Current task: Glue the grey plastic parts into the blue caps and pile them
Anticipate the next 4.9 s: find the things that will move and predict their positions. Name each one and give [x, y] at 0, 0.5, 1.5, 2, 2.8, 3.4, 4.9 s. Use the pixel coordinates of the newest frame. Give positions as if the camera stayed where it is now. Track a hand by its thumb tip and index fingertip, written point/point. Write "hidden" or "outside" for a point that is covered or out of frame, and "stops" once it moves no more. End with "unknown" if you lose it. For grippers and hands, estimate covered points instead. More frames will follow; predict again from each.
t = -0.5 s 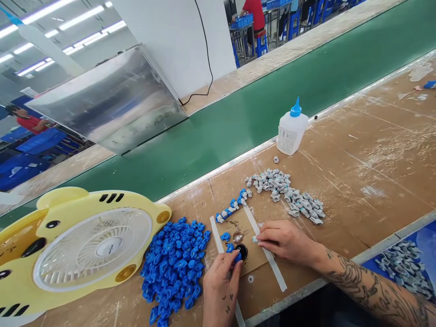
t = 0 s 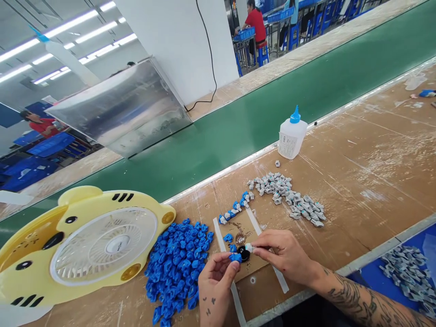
blue plastic cap: [236, 258] [234, 265] [215, 221] stops
grey plastic part: [249, 247] [239, 265] [219, 222] stops
blue plastic cap: hidden hidden hidden hidden [224, 276] [238, 258] [229, 261]
grey plastic part: hidden hidden hidden [272, 232] [260, 234] [259, 235] [233, 263]
left hand: [236, 260]/[232, 257] [238, 266]/[234, 261] [207, 223]/[217, 215] [206, 242]/[216, 237] [230, 282]/[228, 272] [238, 262]/[239, 256] [230, 264]/[230, 255]
right hand: [251, 248]/[247, 249] [240, 265]/[235, 268] [295, 212]/[292, 221] [271, 233]/[262, 232] [257, 236]/[253, 235] [257, 235]/[258, 238] [231, 263]/[227, 266]

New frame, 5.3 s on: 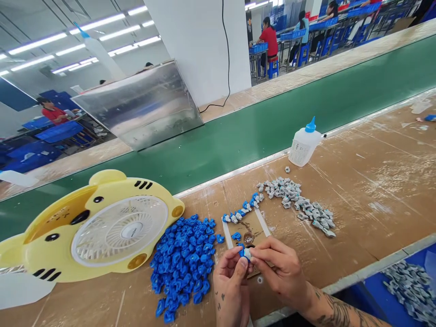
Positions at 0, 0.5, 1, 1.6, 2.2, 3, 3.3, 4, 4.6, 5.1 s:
blue plastic cap: [243, 253] [246, 248] [230, 206] stops
grey plastic part: [247, 254] [251, 249] [234, 206] stops
blue plastic cap: hidden hidden hidden [218, 240] [230, 268] [236, 275] [234, 263] [246, 256] [245, 254] [238, 252]
grey plastic part: hidden hidden hidden [270, 233] [266, 241] [266, 242] [266, 242] [266, 241] [252, 253] [243, 254]
left hand: [244, 257]/[240, 250] [251, 249]/[245, 241] [228, 205]/[233, 204] [217, 242]/[225, 241] [226, 271]/[225, 266] [233, 273]/[232, 272] [237, 266]/[233, 255] [248, 259]/[250, 254] [248, 257]/[242, 250] [242, 258]/[237, 251]
right hand: [253, 255]/[243, 255] [254, 251]/[248, 250] [290, 204]/[287, 211] [276, 233]/[263, 233] [267, 241]/[264, 246] [267, 243]/[265, 247] [268, 242]/[264, 247] [268, 241]/[264, 245] [256, 253]/[251, 256] [248, 257]/[240, 259]

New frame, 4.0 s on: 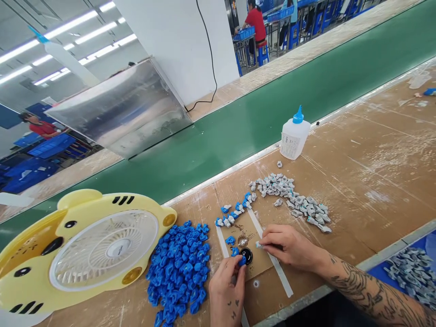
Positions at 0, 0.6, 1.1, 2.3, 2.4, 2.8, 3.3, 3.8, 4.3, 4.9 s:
blue plastic cap: [242, 261] [238, 261] [229, 262] [219, 218] [219, 218] hidden hidden hidden hidden hidden
grey plastic part: [259, 244] [244, 260] [232, 264] [224, 216] [224, 216] hidden hidden hidden hidden hidden
blue plastic cap: hidden hidden hidden hidden hidden hidden hidden hidden [207, 247] [240, 259]
grey plastic part: hidden hidden hidden hidden [272, 225] [252, 240] [242, 232] [261, 236] [259, 242] [256, 251]
left hand: [243, 264]/[245, 258] [239, 266]/[235, 256] [231, 271]/[228, 260] [209, 217]/[215, 212] [202, 228]/[211, 223] [223, 237]/[233, 241] [210, 232]/[223, 228] [206, 235]/[210, 233] [208, 250]/[211, 242] [238, 264]/[245, 254]
right hand: [261, 244]/[258, 249] [246, 263]/[242, 264] [237, 269]/[230, 271] [276, 217]/[271, 221] [273, 225]/[266, 229] [250, 241]/[246, 243] [243, 234]/[238, 236] [259, 238]/[258, 239] [257, 244]/[255, 243] [256, 252]/[255, 254]

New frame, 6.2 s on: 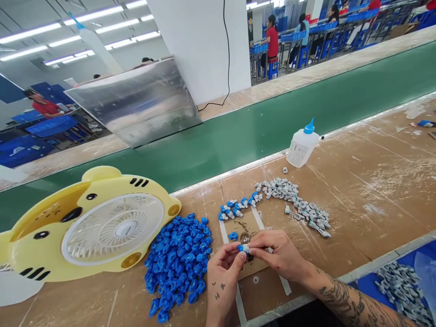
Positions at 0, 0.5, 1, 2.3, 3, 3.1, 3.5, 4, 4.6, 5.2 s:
blue plastic cap: [241, 248] [237, 201] hidden hidden hidden hidden hidden hidden hidden hidden
blue plastic cap: hidden hidden [226, 240] [241, 256] [238, 250] [235, 240] [241, 196] hidden hidden hidden
grey plastic part: hidden hidden hidden [260, 241] [244, 251] [241, 237] hidden hidden hidden hidden
blue plastic cap: hidden hidden hidden hidden hidden hidden hidden [220, 240] [233, 257] [243, 254]
grey plastic part: hidden hidden hidden hidden hidden hidden hidden hidden [263, 215] [255, 246]
left hand: [246, 251]/[242, 247] [203, 223]/[210, 227] [226, 244]/[222, 244] [243, 257]/[238, 252] [241, 252]/[239, 246] [229, 244]/[229, 236] [205, 233]/[213, 235] [220, 246]/[218, 242] [234, 260]/[233, 254] [241, 258]/[246, 252]
right hand: [245, 250]/[243, 255] [241, 196]/[242, 199] [283, 212]/[283, 219] [262, 241]/[259, 246] [244, 251]/[243, 256] [243, 234]/[242, 239] [243, 195]/[243, 198] [266, 188]/[259, 188] [263, 215]/[258, 212] [259, 248]/[253, 250]

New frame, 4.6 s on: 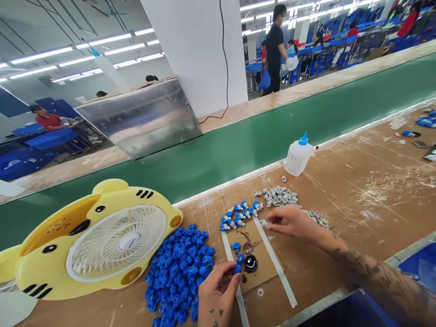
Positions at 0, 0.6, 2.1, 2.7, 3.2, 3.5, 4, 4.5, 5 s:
blue plastic cap: [237, 269] [247, 266] hidden hidden hidden hidden hidden hidden hidden
grey plastic part: [264, 223] [259, 255] hidden hidden hidden hidden hidden hidden hidden
blue plastic cap: hidden hidden hidden [233, 266] [235, 272] [246, 269] [248, 265] [251, 265] [247, 267]
grey plastic part: hidden hidden hidden [269, 231] [271, 247] [271, 247] [273, 246] [273, 245] [253, 264]
left hand: [238, 272]/[236, 266] [245, 269]/[249, 264] [210, 247]/[219, 248] [234, 268]/[232, 259] [236, 273]/[235, 271] [241, 271]/[248, 264] [249, 267]/[250, 258] [251, 266]/[252, 260] [251, 268]/[245, 264]
right hand: [264, 224]/[260, 221] [262, 257]/[256, 260] [256, 203]/[253, 203] [266, 231]/[261, 233] [271, 245]/[264, 248] [271, 246]/[266, 248] [273, 244]/[268, 246] [273, 245]/[268, 246] [254, 264]/[252, 270]

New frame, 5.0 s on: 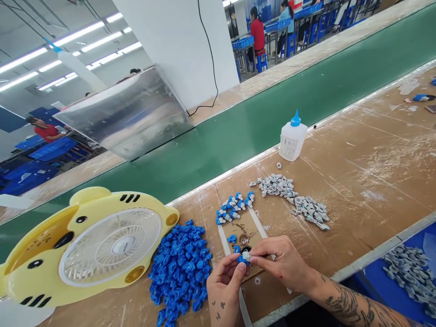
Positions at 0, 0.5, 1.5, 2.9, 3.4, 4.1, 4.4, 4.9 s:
blue plastic cap: [241, 260] [231, 243] hidden hidden hidden hidden hidden hidden
grey plastic part: [247, 257] [238, 244] hidden hidden hidden hidden hidden hidden
blue plastic cap: hidden hidden hidden [241, 257] [238, 254] [235, 216] [237, 205] hidden
grey plastic part: hidden hidden hidden [249, 250] [242, 255] [240, 216] [241, 205] hidden
left hand: [243, 261]/[240, 256] [228, 257]/[226, 241] [208, 250]/[218, 240] [241, 260]/[236, 254] [240, 256]/[237, 252] [214, 258]/[218, 243] [208, 262]/[220, 251] [220, 256]/[225, 250]
right hand: [246, 258]/[245, 263] [238, 244]/[238, 247] [263, 195]/[260, 201] [250, 252]/[246, 254] [240, 254]/[240, 263] [235, 220]/[233, 223] [241, 203]/[238, 204] [269, 192]/[266, 198]

